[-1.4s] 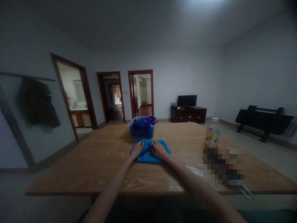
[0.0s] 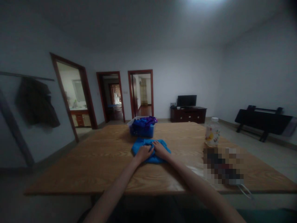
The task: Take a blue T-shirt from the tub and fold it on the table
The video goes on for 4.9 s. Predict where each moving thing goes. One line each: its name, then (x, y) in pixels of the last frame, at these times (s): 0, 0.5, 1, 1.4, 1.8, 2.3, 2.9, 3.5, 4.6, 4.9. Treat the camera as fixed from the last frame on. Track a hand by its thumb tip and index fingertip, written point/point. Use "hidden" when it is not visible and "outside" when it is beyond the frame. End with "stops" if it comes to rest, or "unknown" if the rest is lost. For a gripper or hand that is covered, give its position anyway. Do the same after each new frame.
left hand: (153, 148)/(151, 151) (146, 145)/(144, 147) (153, 148)/(151, 151) (143, 144)/(142, 147) (143, 145)/(142, 148) (143, 145)/(142, 148) (143, 144)/(142, 148) (143, 145)/(142, 148) (145, 146)/(142, 148) (152, 150)/(148, 151)
right hand: (154, 149)/(151, 147) (152, 148)/(151, 148) (154, 149)/(151, 147) (152, 148)/(151, 148) (149, 149)/(149, 149) (148, 150)/(148, 150) (147, 153)/(147, 152) (153, 145)/(153, 145) stops

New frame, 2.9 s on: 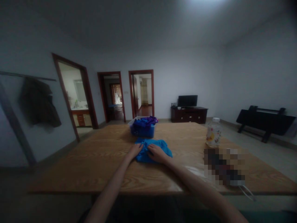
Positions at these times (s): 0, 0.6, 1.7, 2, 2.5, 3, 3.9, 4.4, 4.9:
left hand: (143, 144)/(142, 148) (143, 145)/(142, 148) (145, 146)/(142, 148) (152, 150)/(149, 151) (146, 146)/(142, 148) (155, 152)/(151, 153) (153, 151)/(150, 152) (143, 145)/(141, 148) (144, 146)/(142, 149)
right hand: (148, 153)/(147, 152) (153, 145)/(153, 145) (155, 145)/(154, 145) (156, 145)/(154, 145) (155, 145)/(154, 145) (157, 146)/(155, 145) (156, 146)/(154, 145) (154, 146)/(153, 145) (148, 152)/(147, 152)

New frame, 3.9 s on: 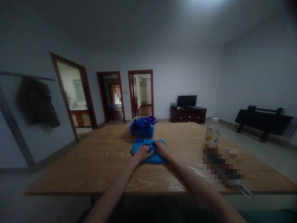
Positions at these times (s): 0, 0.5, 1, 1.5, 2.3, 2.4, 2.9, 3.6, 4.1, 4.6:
left hand: (153, 151)/(149, 153) (143, 145)/(140, 148) (144, 146)/(141, 149) (144, 146)/(142, 149) (144, 146)/(142, 149) (144, 146)/(142, 149) (144, 146)/(141, 149) (147, 146)/(144, 149) (151, 149)/(147, 151) (149, 148)/(145, 150)
right hand: (155, 146)/(154, 145) (154, 146)/(152, 145) (148, 152)/(146, 152) (154, 145)/(153, 144) unknown

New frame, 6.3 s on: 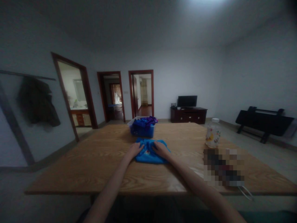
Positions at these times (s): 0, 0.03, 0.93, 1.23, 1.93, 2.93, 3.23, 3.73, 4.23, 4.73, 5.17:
left hand: (144, 145)/(141, 148) (144, 145)/(141, 148) (144, 146)/(142, 149) (144, 146)/(142, 149) (144, 146)/(142, 149) (148, 148)/(145, 150) (152, 152)/(149, 153) (148, 149)/(145, 150) (150, 151)/(148, 152) (149, 151)/(146, 152) (148, 150)/(145, 151)
right hand: (153, 147)/(153, 148) (152, 147)/(153, 148) (152, 148)/(152, 147) (149, 152)/(148, 151) (149, 151)/(149, 150) (153, 147)/(153, 147) stops

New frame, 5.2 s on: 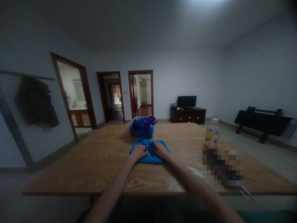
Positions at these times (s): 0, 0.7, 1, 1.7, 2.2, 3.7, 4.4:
left hand: (148, 150)/(145, 151) (140, 145)/(139, 147) (139, 145)/(139, 147) (140, 145)/(139, 147) (140, 145)/(139, 148) (145, 147)/(143, 147) (147, 150)/(144, 150)
right hand: (153, 147)/(153, 148) (150, 149)/(150, 150) (147, 154)/(147, 154) (149, 152)/(149, 152) (151, 150)/(151, 149) (153, 146)/(153, 147) (153, 147)/(153, 147)

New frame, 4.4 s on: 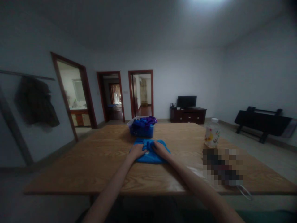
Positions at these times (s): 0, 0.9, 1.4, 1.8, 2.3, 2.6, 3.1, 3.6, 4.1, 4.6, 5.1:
right hand: (153, 146)/(152, 147) (153, 147)/(152, 147) (153, 147)/(153, 147) (153, 147)/(153, 147) (151, 149)/(151, 149) (148, 153)/(147, 152) (151, 149)/(151, 149) (149, 151)/(148, 150) (148, 153)/(147, 152) (150, 150)/(150, 149) (153, 146)/(153, 147)

